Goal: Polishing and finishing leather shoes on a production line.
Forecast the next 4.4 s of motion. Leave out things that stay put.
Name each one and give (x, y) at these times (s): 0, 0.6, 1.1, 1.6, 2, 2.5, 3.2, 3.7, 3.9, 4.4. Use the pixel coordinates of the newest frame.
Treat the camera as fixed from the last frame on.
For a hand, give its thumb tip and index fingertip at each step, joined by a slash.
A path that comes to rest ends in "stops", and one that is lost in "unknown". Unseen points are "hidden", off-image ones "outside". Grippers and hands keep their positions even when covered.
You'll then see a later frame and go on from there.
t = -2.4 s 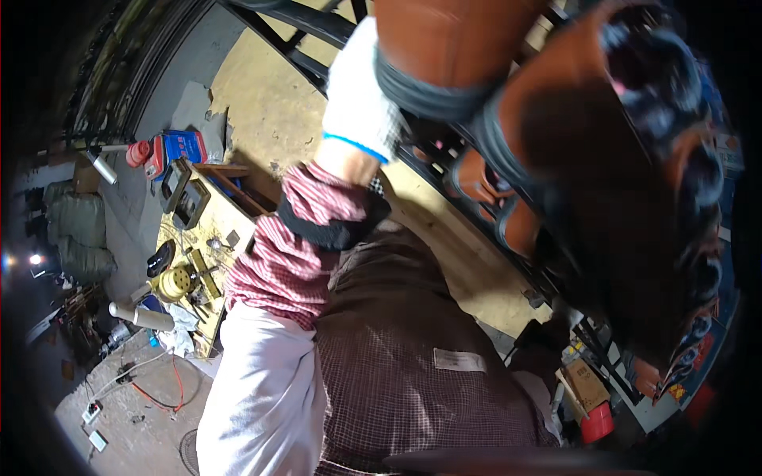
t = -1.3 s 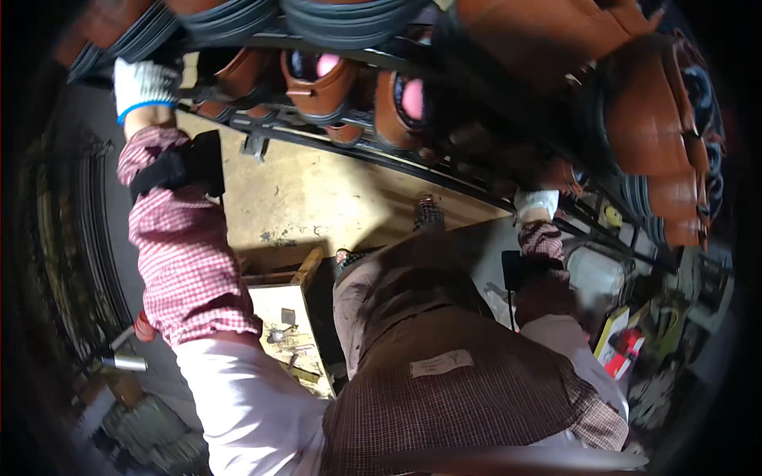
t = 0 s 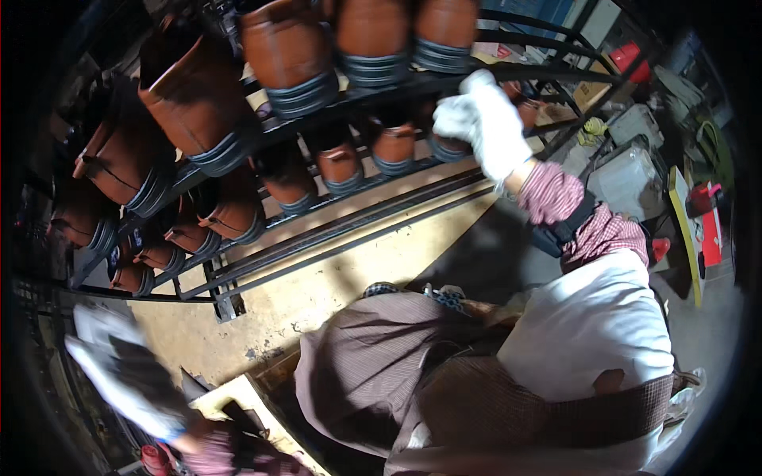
brown leather shoe: hidden (511, 108) (401, 279) outside outside outside outside outside outside outside
left hand: (72, 333)/(85, 300) (340, 464)/(329, 434) (362, 461)/(349, 439) outside/(380, 471) outside outside outside outside outside outside
right hand: (482, 91)/(460, 91) (514, 116)/(518, 102) (451, 285)/(450, 264) outside (365, 443)/(339, 447) (366, 441)/(343, 444) (366, 407)/(344, 407) (366, 412)/(345, 415) (366, 425)/(346, 426) (371, 423)/(349, 425)

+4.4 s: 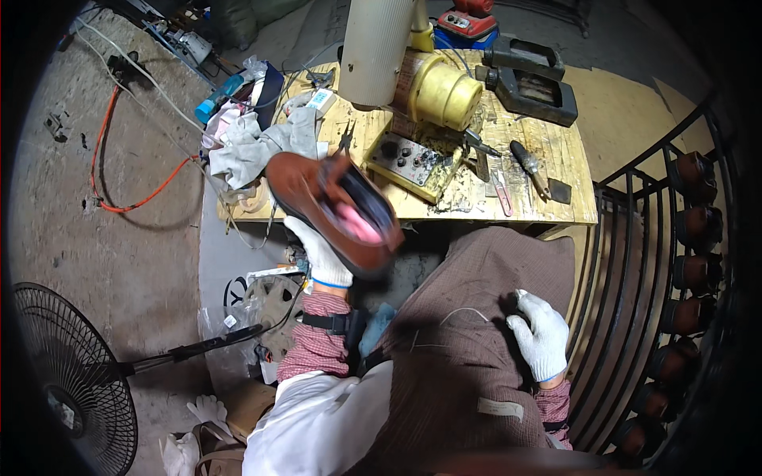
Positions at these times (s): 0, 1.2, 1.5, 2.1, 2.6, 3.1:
brown leather shoe: (337, 212) outside outside outside hidden hidden
brown leather shoe: outside outside outside outside (627, 390) (386, 241)
left hand: (286, 219)/(317, 192) (535, 246)/(542, 251) (516, 218)/(523, 230) (534, 239)/(544, 245) (480, 270)/(502, 258) (341, 244)/(377, 225)
right hand: (510, 321)/(521, 299) outside outside outside (578, 448)/(604, 431) (499, 256)/(502, 213)

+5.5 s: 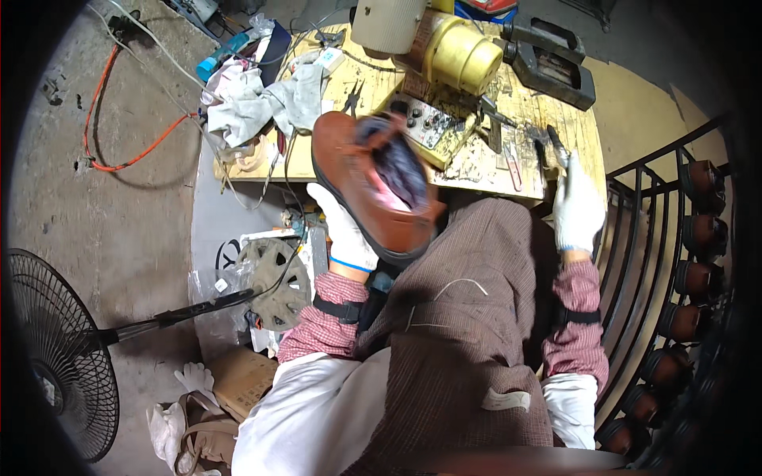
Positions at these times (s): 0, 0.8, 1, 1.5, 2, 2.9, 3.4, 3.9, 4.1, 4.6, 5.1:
brown leather shoe: (375, 184) (328, 84) (338, 69) (355, 131) (338, 196) (336, 134) (622, 379) outside outside outside hidden
brown leather shoe: (592, 466) (592, 466) (592, 466) (592, 466) (592, 466) (592, 466) (592, 466) (592, 466) (592, 466) (593, 426) (414, 204)
left hand: (339, 183)/(347, 160) (277, 93)/(284, 92) (289, 57)/(278, 78) (310, 120)/(311, 117) (335, 183)/(353, 172) (286, 144)/(318, 123) (508, 240)/(521, 214) (527, 208)/(532, 209) (516, 213)/(526, 209) (458, 199)/(483, 194) (372, 194)/(408, 176)
right hand: (560, 180)/(571, 160) (585, 294)/(598, 276) (573, 269)/(585, 246) (429, 211)/(408, 181) (588, 213)/(622, 124) (493, 304)/(508, 255) (535, 423)/(564, 416) outside outside (613, 408)/(608, 422) (473, 332)/(469, 304)

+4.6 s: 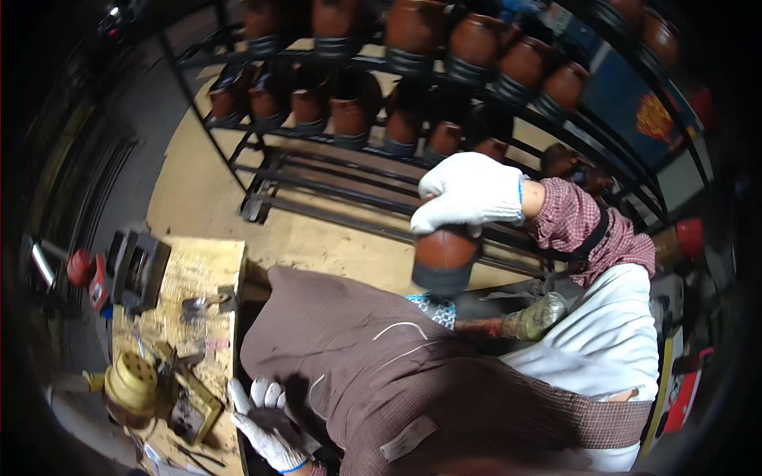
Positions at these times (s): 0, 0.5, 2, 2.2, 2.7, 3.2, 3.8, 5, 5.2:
brown leather shoe: (446, 244) (232, 448) (180, 467) (162, 475) outside outside (213, 456) (521, 192) (532, 172)
left hand: (226, 418)/(231, 382) (245, 460)/(228, 432) outside outside outside outside (221, 472)/(208, 452) (221, 386)/(231, 356) (211, 388)/(221, 357)
right hand: (416, 233)/(444, 218) (317, 428)/(292, 432) (333, 329)/(313, 318) (330, 329)/(310, 318) (283, 364)/(258, 357) (306, 388)/(305, 380) (337, 337)/(329, 328) (517, 211)/(533, 198) (532, 178)/(541, 162)

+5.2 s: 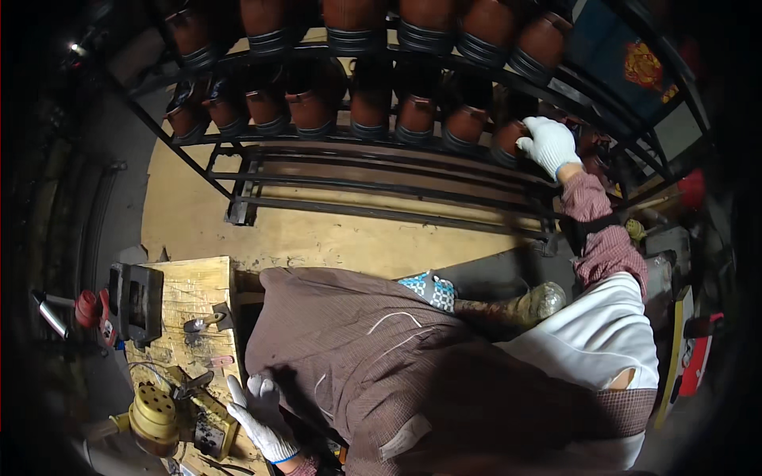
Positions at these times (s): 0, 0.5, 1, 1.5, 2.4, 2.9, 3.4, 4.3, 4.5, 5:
brown leather shoe: (512, 138) (483, 134) (483, 134) (483, 134) (483, 134) (483, 134) (483, 134) (483, 134) (483, 134) hidden
brown leather shoe: (464, 123) (419, 199) (228, 468) (227, 463) outside outside outside (224, 467) (221, 417) (464, 122)
left hand: (224, 410)/(228, 378) (248, 430)/(245, 393) (272, 474)/(247, 442) outside/(263, 459) outside outside outside outside/(236, 455) (233, 440)/(234, 406) (223, 418)/(230, 389)
right hand: (513, 143)/(521, 125) (405, 188)/(426, 171) (313, 436)/(298, 439) (310, 364)/(281, 345) (325, 343)/(296, 339) (298, 364)/(272, 360) (264, 458)/(257, 458) (313, 435)/(265, 435) (334, 421)/(308, 409) (471, 144)/(482, 127)

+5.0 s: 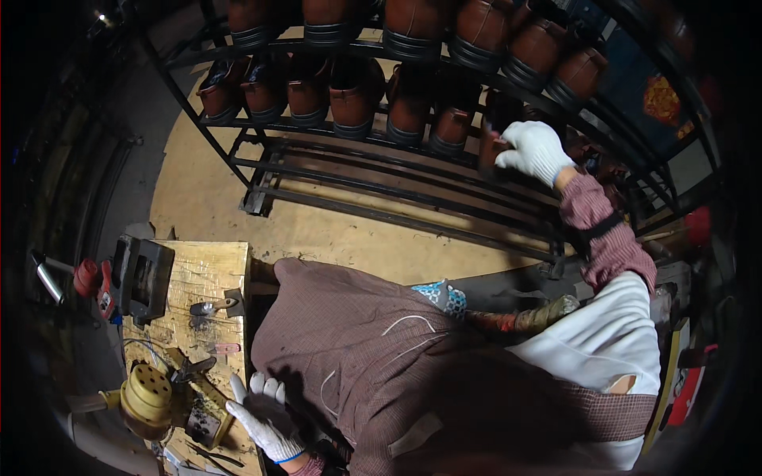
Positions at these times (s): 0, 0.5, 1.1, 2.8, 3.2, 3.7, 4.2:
brown leather shoe: (499, 138) hidden hidden hidden hidden hidden (441, 147)
brown leather shoe: (451, 125) (435, 166) (251, 454) (179, 475) outside outside (347, 283)
left hand: (222, 405)/(232, 376) (238, 429)/(242, 392) (276, 459)/(265, 430) outside outside outside (227, 382)/(237, 351)
right hand: (502, 160)/(513, 145) (406, 172)/(427, 159) (349, 443)/(301, 448) (319, 343)/(290, 332) (249, 431)/(223, 439) (328, 381)/(296, 376) (392, 350)/(405, 294)

